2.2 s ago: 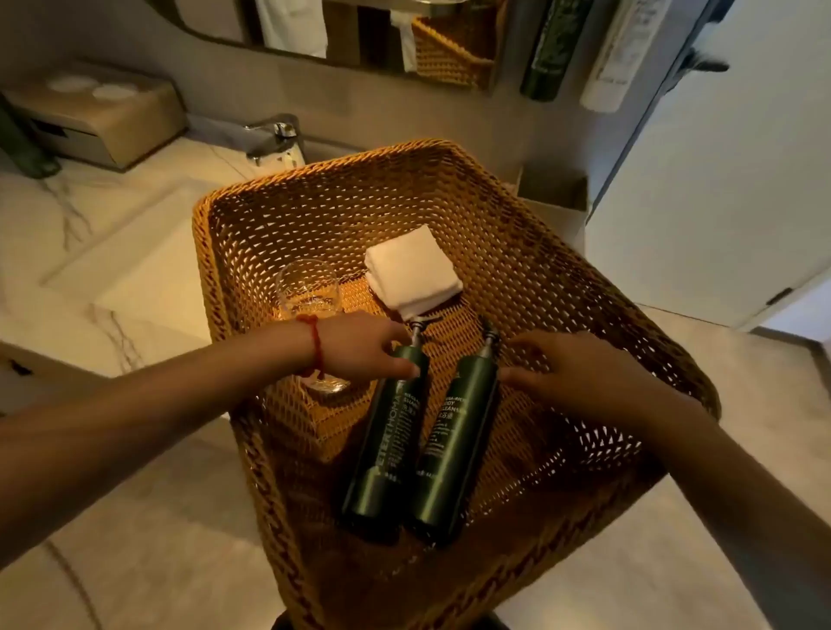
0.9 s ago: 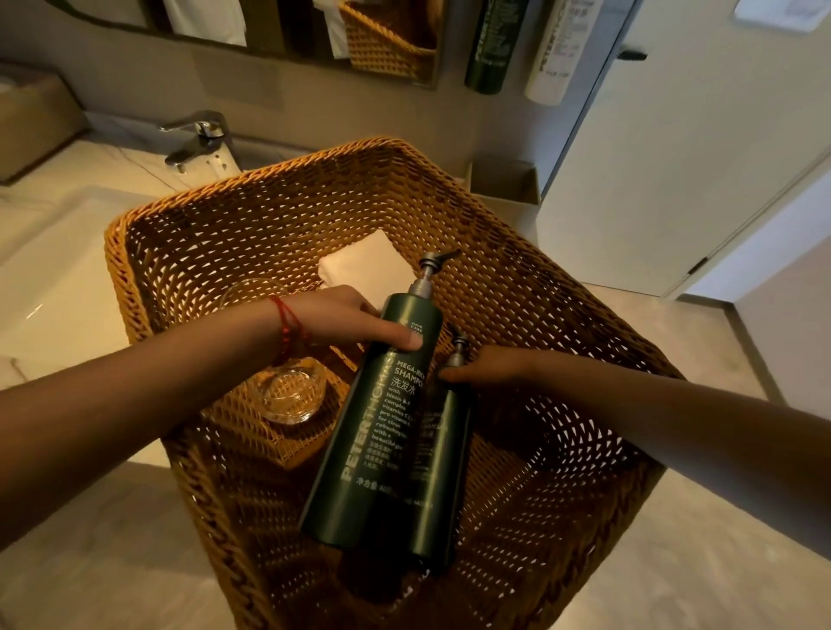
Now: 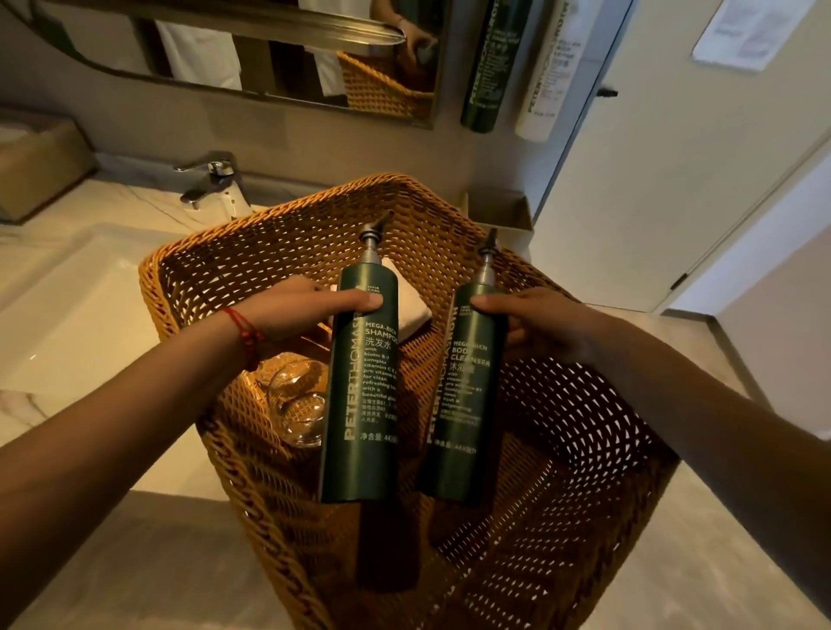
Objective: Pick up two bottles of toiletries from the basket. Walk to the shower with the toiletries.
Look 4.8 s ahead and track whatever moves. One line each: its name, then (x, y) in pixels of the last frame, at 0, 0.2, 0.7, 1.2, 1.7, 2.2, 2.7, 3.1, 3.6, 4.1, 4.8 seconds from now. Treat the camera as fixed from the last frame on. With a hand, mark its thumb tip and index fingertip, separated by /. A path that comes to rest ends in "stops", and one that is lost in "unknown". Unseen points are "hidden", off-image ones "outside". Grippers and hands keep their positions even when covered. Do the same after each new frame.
green shampoo pump bottle: (362, 379) (377, 379) (411, 440) outside hidden hidden hidden hidden hidden hidden hidden
green body cleanser pump bottle: (465, 390) (498, 397) (618, 510) outside hidden hidden hidden hidden hidden hidden hidden
left hand: (378, 304)/(367, 318) (391, 297)/(390, 310) (451, 312)/(435, 317) outside/(545, 514) unknown
right hand: (476, 309)/(472, 317) (515, 294)/(500, 305) (626, 323)/(566, 329) outside/(693, 457) unknown

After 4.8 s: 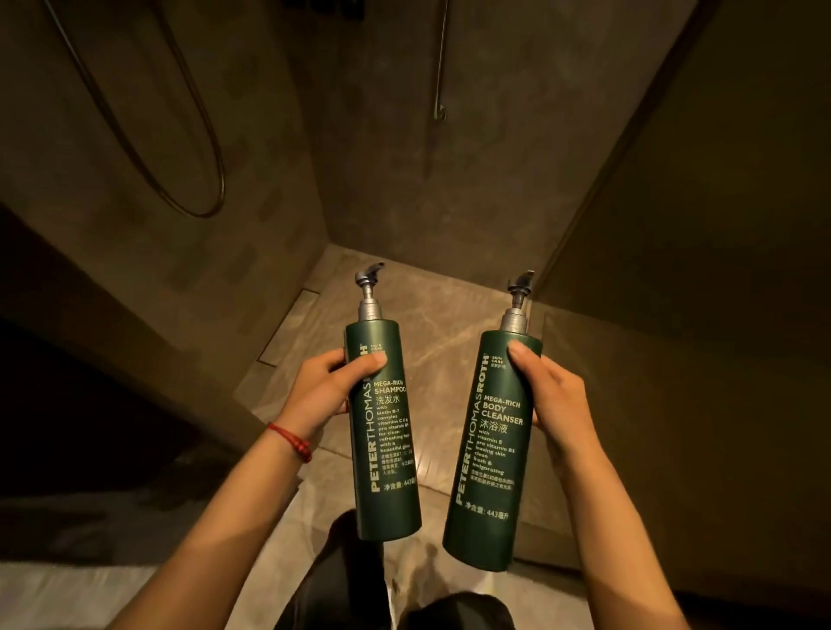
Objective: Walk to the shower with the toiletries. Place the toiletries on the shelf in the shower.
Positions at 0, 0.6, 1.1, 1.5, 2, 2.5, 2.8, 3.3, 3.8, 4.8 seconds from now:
green shampoo pump bottle: (382, 429) (385, 209) (348, 141) (329, 112) (281, 126) (158, 75) outside outside outside outside
green body cleanser pump bottle: (492, 448) (454, 217) (410, 123) (384, 82) (315, 87) (198, 26) outside outside outside outside
left hand: (383, 357)/(382, 361) (389, 164)/(387, 168) (341, 102)/(338, 110) (301, 78)/(299, 83) (231, 92)/(227, 97) (87, 16)/(66, 13) outside outside outside outside
right hand: (506, 345)/(499, 365) (466, 155)/(462, 168) (405, 72)/(407, 85) (352, 38)/(359, 47) (257, 43)/(264, 51) outside outside outside outside outside

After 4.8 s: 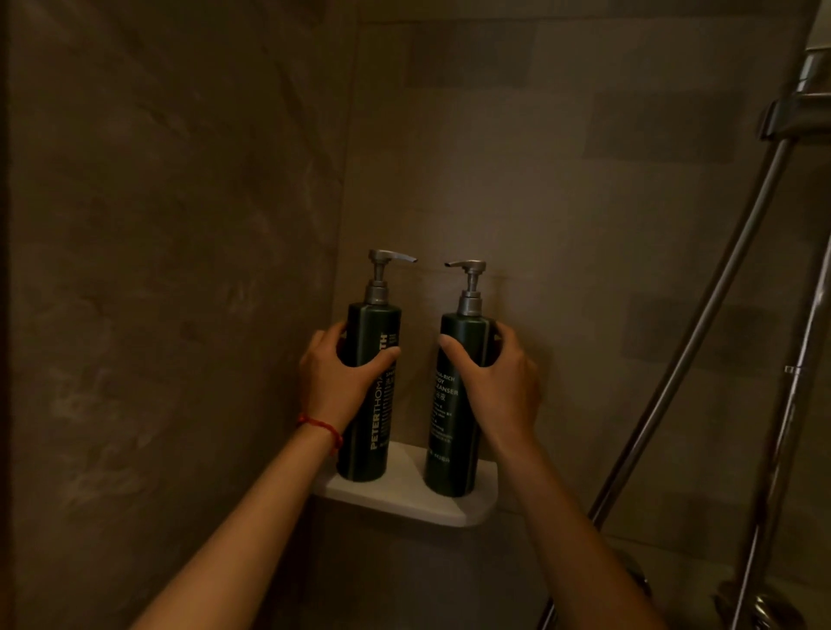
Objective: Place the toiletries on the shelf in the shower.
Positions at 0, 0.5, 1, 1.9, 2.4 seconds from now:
left hand: (396, 347)/(361, 322) (389, 408)/(344, 363) (370, 410)/(364, 380) (384, 429)/(362, 392) (382, 424)/(361, 389)
right hand: (441, 338)/(474, 318) (428, 421)/(479, 376) (451, 422)/(464, 400) (441, 439)/(472, 400) (436, 433)/(469, 396)

